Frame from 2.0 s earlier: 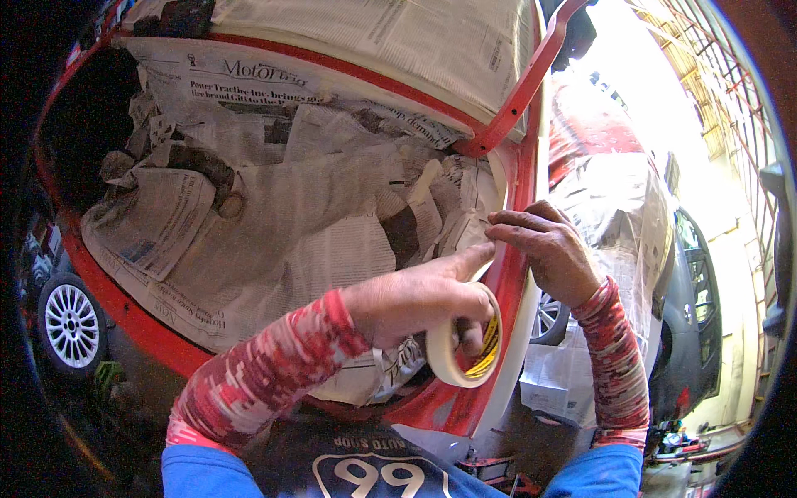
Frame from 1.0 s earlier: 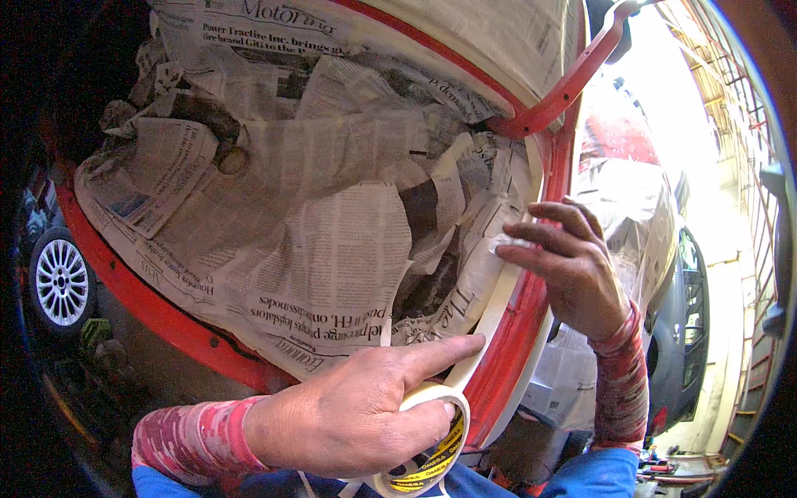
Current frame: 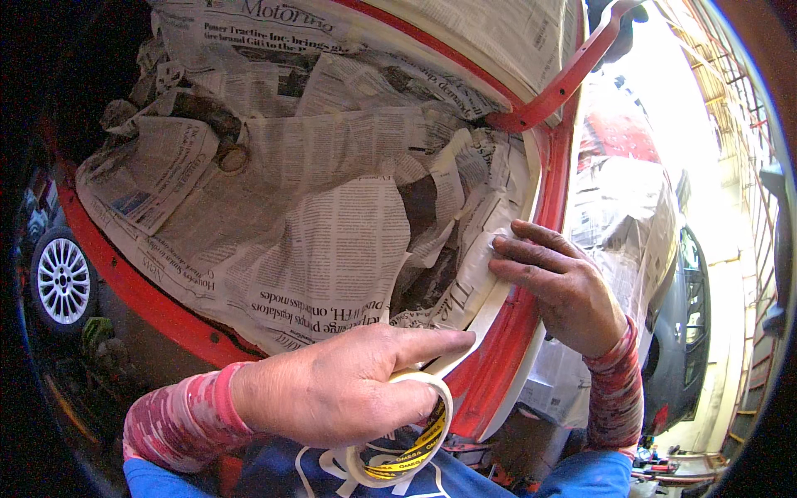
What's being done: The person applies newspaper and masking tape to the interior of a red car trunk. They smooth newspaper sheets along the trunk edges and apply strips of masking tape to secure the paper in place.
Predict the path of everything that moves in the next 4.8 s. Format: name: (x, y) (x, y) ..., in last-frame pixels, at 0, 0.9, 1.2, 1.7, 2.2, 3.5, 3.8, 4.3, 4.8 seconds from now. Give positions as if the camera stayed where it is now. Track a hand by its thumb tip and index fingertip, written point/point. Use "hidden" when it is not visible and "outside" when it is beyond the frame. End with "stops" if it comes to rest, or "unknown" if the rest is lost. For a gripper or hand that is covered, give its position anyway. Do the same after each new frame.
masking tape roll with yellow printed core: (400, 430) (377, 422) (378, 416) (375, 416) (347, 414) (362, 415) (359, 417) (364, 424) (366, 428)
left hand: (438, 400)/(456, 349) (433, 397)/(467, 349) (438, 390)/(466, 341) (436, 393)/(455, 345) (412, 392)/(436, 324) (415, 396)/(451, 349) (409, 396)/(450, 347) (423, 405)/(459, 348) (426, 410)/(456, 352)
right hand: (537, 283)/(496, 263) (513, 357)/(480, 308) (481, 386)/(492, 293) (520, 314)/(505, 256) (513, 309)/(489, 266) (531, 309)/(496, 271) (534, 307)/(499, 272) (514, 356)/(481, 316) (534, 296)/(513, 263)

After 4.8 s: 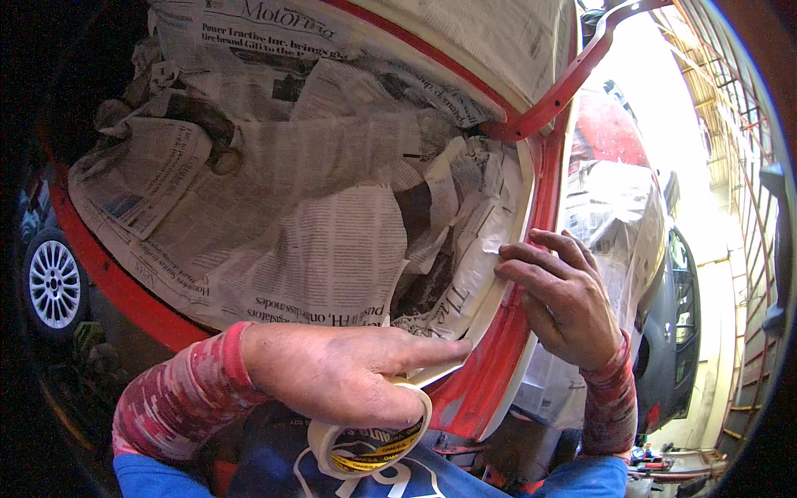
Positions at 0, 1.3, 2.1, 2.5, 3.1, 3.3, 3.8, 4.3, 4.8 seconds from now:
left hand: (429, 410)/(454, 354) (432, 410)/(458, 352) (429, 412)/(460, 343) (432, 413)/(457, 351) (434, 414)/(457, 351) (429, 412)/(455, 340) (429, 412)/(461, 344) (444, 421)/(468, 347) (424, 408)/(460, 349)
right hand: (527, 299)/(507, 268) (518, 151)/(516, 132) (511, 135)/(516, 130) (507, 136)/(513, 130) (514, 152)/(514, 127) (510, 137)/(514, 134) (536, 141)/(540, 145) (543, 152)/(541, 147) (490, 348)/(455, 319)

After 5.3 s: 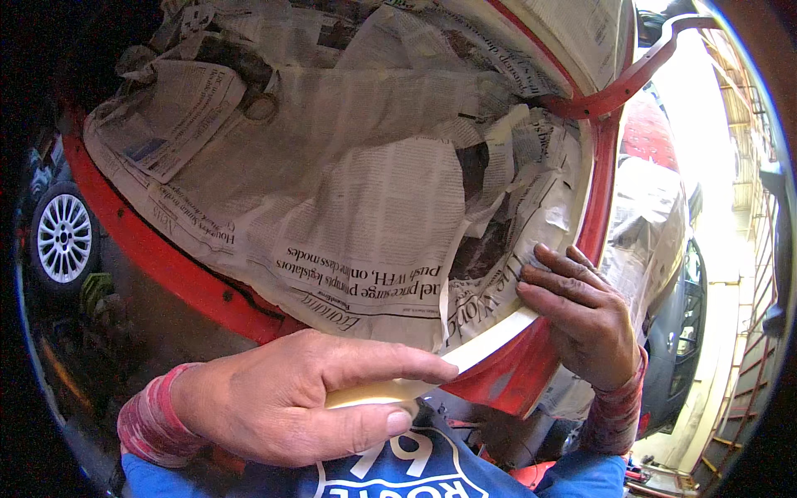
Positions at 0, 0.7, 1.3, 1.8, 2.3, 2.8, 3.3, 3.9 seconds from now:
masking tape roll with yellow printed core: (371, 402) (374, 422) (333, 413) (304, 404) (286, 375) hidden hidden hidden
left hand: (414, 427)/(447, 363) (396, 440)/(445, 372) (359, 420)/(417, 379) (330, 374)/(336, 352) (335, 357)/(314, 343) (335, 360)/(322, 340) (326, 380)/(319, 370) (347, 362)/(329, 350)
right hand: (550, 314)/(523, 291) (534, 362)/(491, 338) (521, 359)/(493, 339) (486, 391)/(461, 357) (488, 385)/(462, 357) (439, 405)/(447, 369) (437, 399)/(452, 375) (417, 399)/(418, 370)

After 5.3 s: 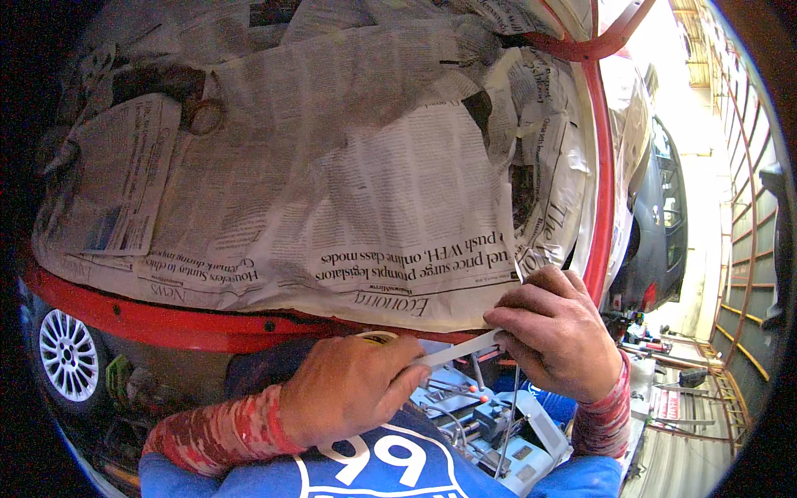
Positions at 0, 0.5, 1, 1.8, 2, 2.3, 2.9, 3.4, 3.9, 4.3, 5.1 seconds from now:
left hand: (423, 376)/(414, 356) (423, 344)/(409, 324) (426, 334)/(407, 326) (425, 334)/(408, 328) (423, 335)/(406, 327) (405, 336)/(387, 326) (343, 321)/(323, 311) (358, 316)/(331, 313) (362, 316)/(333, 313) (359, 311)/(332, 296) (310, 305)/(297, 301)
right hand: (505, 342)/(493, 317) (482, 345)/(486, 324) (485, 339)/(485, 322) (462, 368)/(462, 334) (443, 386)/(437, 343) (440, 395)/(436, 344) (443, 391)/(443, 338) (440, 389)/(444, 336) (434, 386)/(441, 334) (386, 360)/(386, 309) (390, 349)/(387, 306)

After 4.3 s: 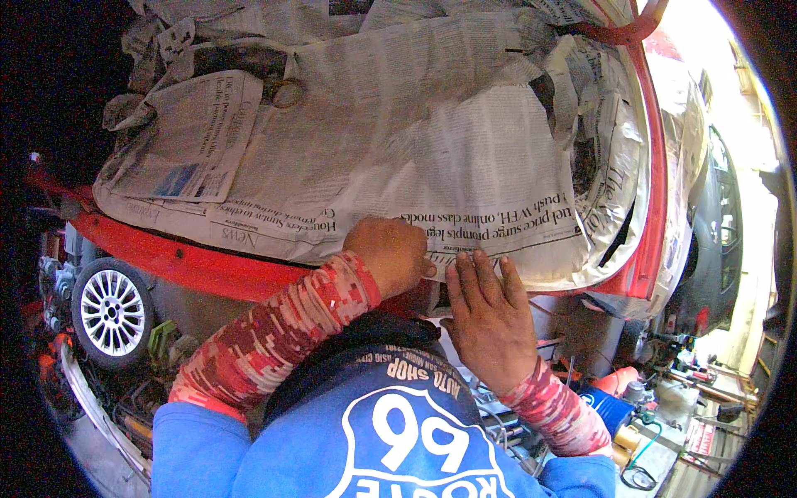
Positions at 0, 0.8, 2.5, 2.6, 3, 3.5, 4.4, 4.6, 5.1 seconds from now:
masking tape roll with yellow printed core: hidden hidden (348, 274) (345, 275) (326, 272) (306, 269) (304, 267) (321, 268) (283, 267)
left hand: (428, 274)/(402, 259) (380, 264)/(367, 262) (383, 261)/(372, 247) (380, 260)/(370, 248) (351, 267)/(334, 262) (348, 254)/(340, 247) (350, 252)/(337, 246) (349, 257)/(332, 250) (329, 257)/(315, 249)
right hand: (450, 323)/(455, 269) (456, 309)/(457, 265) (415, 304)/(409, 272) (413, 303)/(409, 271) (413, 295)/(409, 265) (413, 291)/(409, 262) (388, 287)/(386, 269) (391, 283)/(391, 266) (401, 283)/(398, 258)

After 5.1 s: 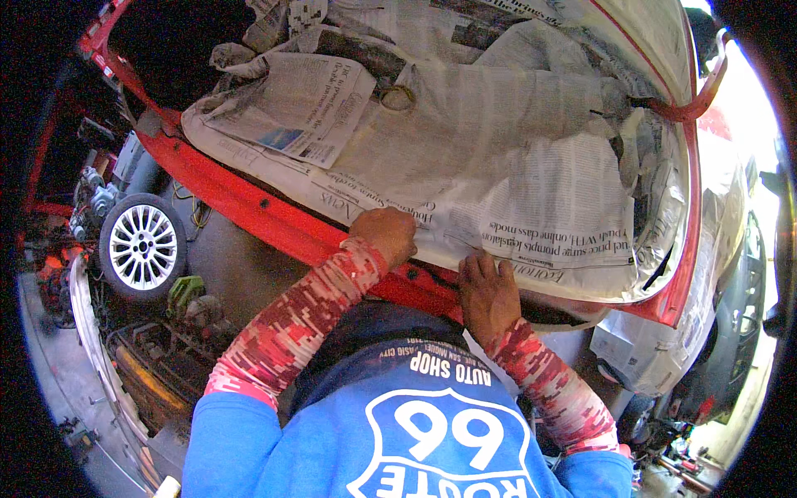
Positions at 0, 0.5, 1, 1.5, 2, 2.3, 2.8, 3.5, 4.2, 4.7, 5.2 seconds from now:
masking tape roll with yellow printed core: (362, 247) (367, 245) (356, 254) (351, 267) (346, 280) (343, 278) (338, 275) (334, 261) (323, 251) (409, 231) (428, 186)
left hand: (409, 249)/(396, 239) (413, 239)/(406, 237) (403, 243)/(396, 239) (394, 251)/(381, 239) (385, 250)/(371, 247) (332, 221)/(319, 221) (393, 256)/(365, 254) (399, 250)/(361, 238) (381, 247)/(366, 233) (403, 241)/(424, 208) (422, 193)/(446, 169)
right hand: (466, 289)/(469, 266) (451, 285)/(445, 258) (423, 280)/(418, 266) (419, 281)/(410, 257) (415, 284)/(413, 263) (413, 280)/(410, 257) (424, 278)/(421, 258) (424, 271)/(421, 259) (425, 268)/(427, 263) (469, 277)/(481, 244) (627, 216)/(623, 220)

